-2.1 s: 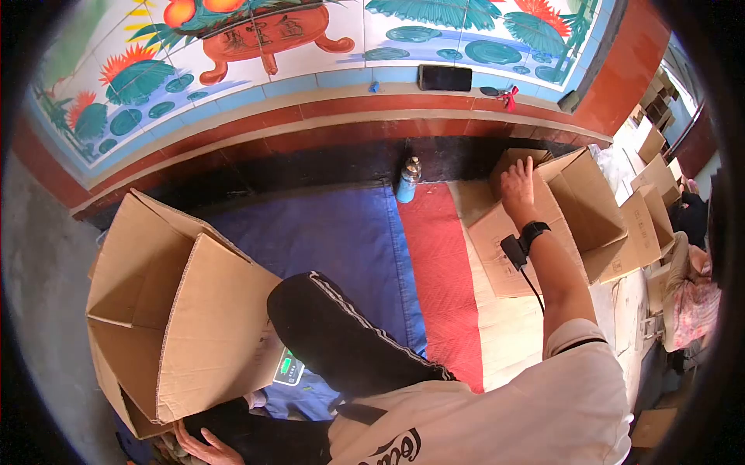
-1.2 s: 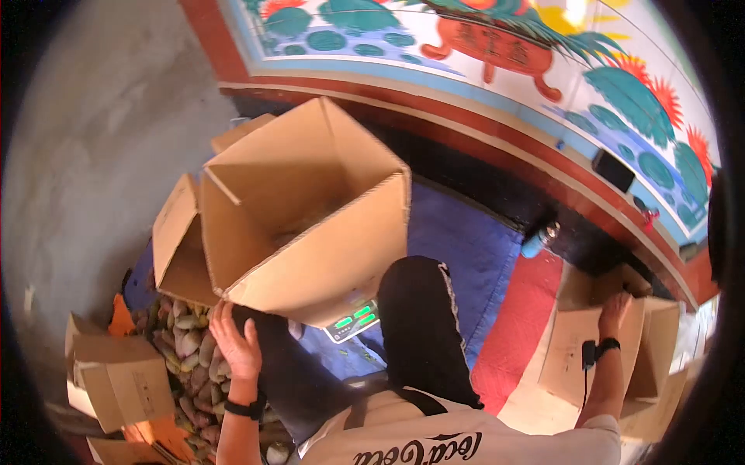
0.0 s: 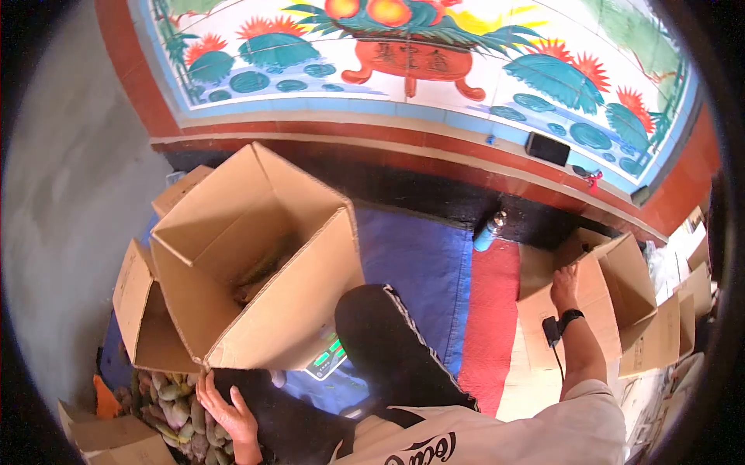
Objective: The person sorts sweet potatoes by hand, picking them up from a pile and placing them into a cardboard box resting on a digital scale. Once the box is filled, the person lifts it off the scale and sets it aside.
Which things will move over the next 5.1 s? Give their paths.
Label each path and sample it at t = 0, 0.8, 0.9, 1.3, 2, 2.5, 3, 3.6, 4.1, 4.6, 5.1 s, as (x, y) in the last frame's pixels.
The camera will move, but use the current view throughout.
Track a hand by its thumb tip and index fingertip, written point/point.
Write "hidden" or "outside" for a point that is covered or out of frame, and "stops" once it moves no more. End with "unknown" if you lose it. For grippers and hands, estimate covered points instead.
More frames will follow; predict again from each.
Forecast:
cardboard box with printed handling symbols: (585, 302) (595, 294) (596, 295) (595, 293) (591, 296) (590, 297) (601, 302) (611, 297) stops
right hand: (558, 281)/(558, 275) (555, 305)/(556, 299) (554, 306)/(555, 301) (554, 307)/(554, 305) (549, 323)/(551, 319) (550, 327)/(553, 326) (568, 352)/(576, 345) (522, 317)/(524, 313) (392, 211)/(396, 212) (302, 172)/(313, 187) (313, 200)/(327, 199)

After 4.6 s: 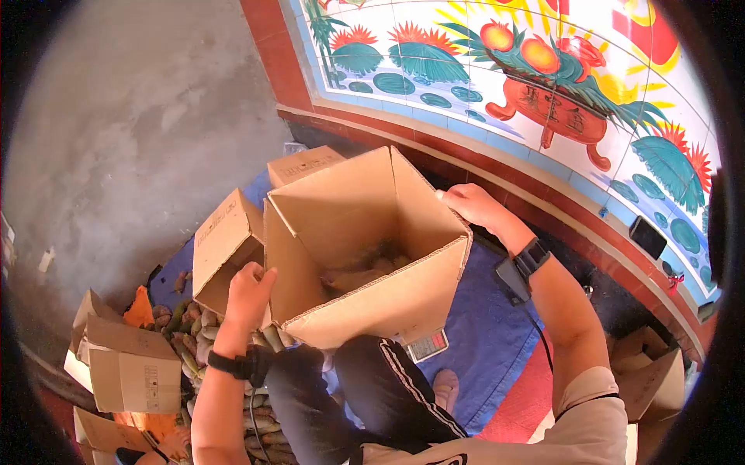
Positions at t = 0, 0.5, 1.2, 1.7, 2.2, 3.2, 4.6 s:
cardboard box with sweet potatoes: (364, 250) (367, 251) (404, 262) (523, 281) (573, 364) (571, 374) (579, 382)
left hand: (272, 270)/(262, 278) (278, 271)/(272, 280) (285, 280)/(276, 284) (454, 243)/(444, 249) (540, 326)/(526, 322) (441, 297)/(434, 301) (327, 345)/(319, 327)
right hand: (439, 192)/(443, 209) (440, 221)/(451, 224) (515, 290)/(514, 292) (603, 346)/(599, 347) (623, 415)/(625, 415) (628, 409)/(632, 410) (651, 417)/(650, 421)

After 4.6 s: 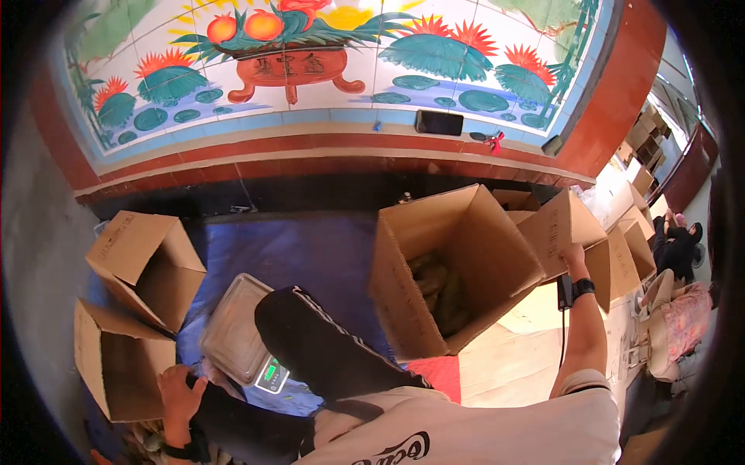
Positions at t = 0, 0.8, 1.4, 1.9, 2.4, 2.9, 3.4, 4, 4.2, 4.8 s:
cardboard box with printed handling symbols: (565, 238) (601, 122) (183, 193) (164, 277) (169, 299) (175, 292) (182, 288) (184, 289) stops
left hand: (202, 382)/(187, 372) (203, 384)/(190, 375) (196, 393)/(183, 386) (191, 405)/(177, 398) (189, 403)/(166, 390) (193, 399)/(168, 387) (188, 395)/(167, 377) (190, 396)/(174, 378) (190, 397)/(174, 379) (188, 389)/(170, 375)
right hand: (558, 247)/(560, 250) (645, 187)/(645, 173) (395, 129)/(393, 83) (211, 289)/(208, 275) (226, 305)/(221, 296) (230, 293)/(220, 285) (224, 278)/(218, 268) (259, 260)/(246, 238) (361, 198)/(356, 183) (445, 199)/(448, 197)

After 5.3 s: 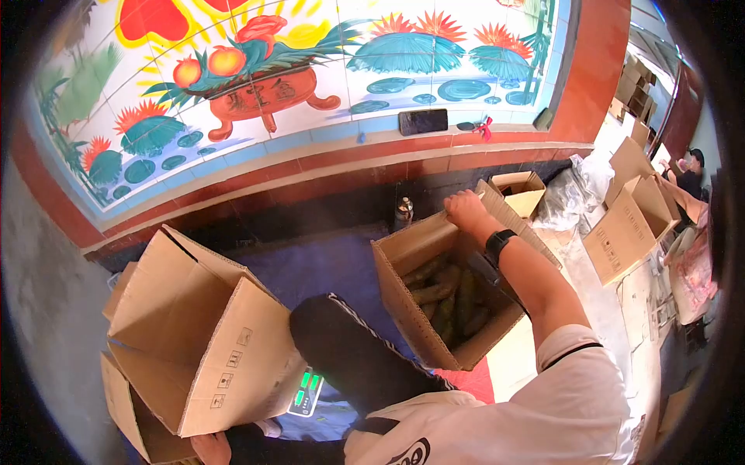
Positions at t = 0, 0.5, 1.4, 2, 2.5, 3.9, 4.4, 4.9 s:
cardboard box with sweet potatoes: (456, 279) (491, 294) (541, 297) (489, 336) stops
left hand: (219, 426)/(200, 414) (213, 426)/(204, 415) (215, 426)/(205, 414) (215, 430)/(207, 422) (223, 432)/(210, 423) (218, 435)/(211, 431) outside outside
right hand: (449, 213)/(453, 210) (518, 223)/(525, 218) (582, 221)/(584, 223) (426, 290)/(430, 285) (325, 292)/(321, 284) (278, 308)/(271, 297) stops

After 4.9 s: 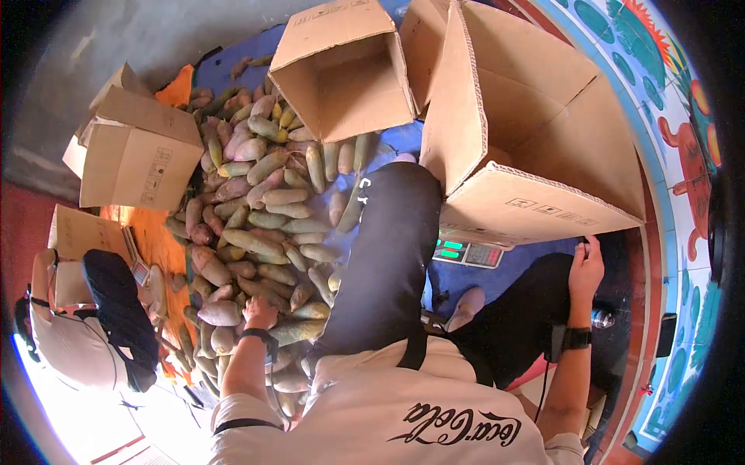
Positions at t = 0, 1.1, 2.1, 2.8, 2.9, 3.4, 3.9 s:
large brown sweet potato with a pink tip: hidden hidden (291, 265) (307, 153) (308, 132) (541, 102) (550, 156)
left hand: (274, 308)/(264, 300) (277, 323)/(267, 309) (293, 267)/(272, 255) (291, 164)/(251, 147) (284, 147)/(249, 127) (543, 115)/(464, 19) (540, 167)/(551, 115)

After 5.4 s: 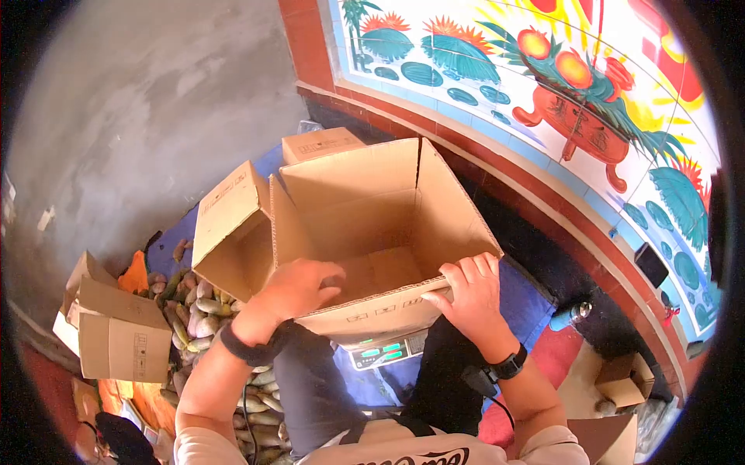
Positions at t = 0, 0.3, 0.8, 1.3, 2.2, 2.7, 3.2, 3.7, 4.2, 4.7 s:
plump purple sweet potato: (225, 456) (225, 456) (225, 456) (225, 456) (232, 456) (249, 460) (245, 461) (246, 459) (281, 431) (251, 400)
left hand: (335, 289)/(338, 277) (317, 282)/(319, 269) (242, 356)/(242, 350) (270, 442)/(264, 439) (225, 453)/(208, 454) (229, 451)/(223, 450) (238, 455)/(231, 450) (248, 457)/(245, 456) (265, 437)/(267, 434) (241, 403)/(244, 407)
right hand: (431, 296)/(447, 272) (425, 303)/(444, 283) (427, 302)/(438, 272) (450, 312)/(455, 293) (451, 326)/(448, 306) (447, 326)/(445, 307) (454, 325)/(453, 306) stops

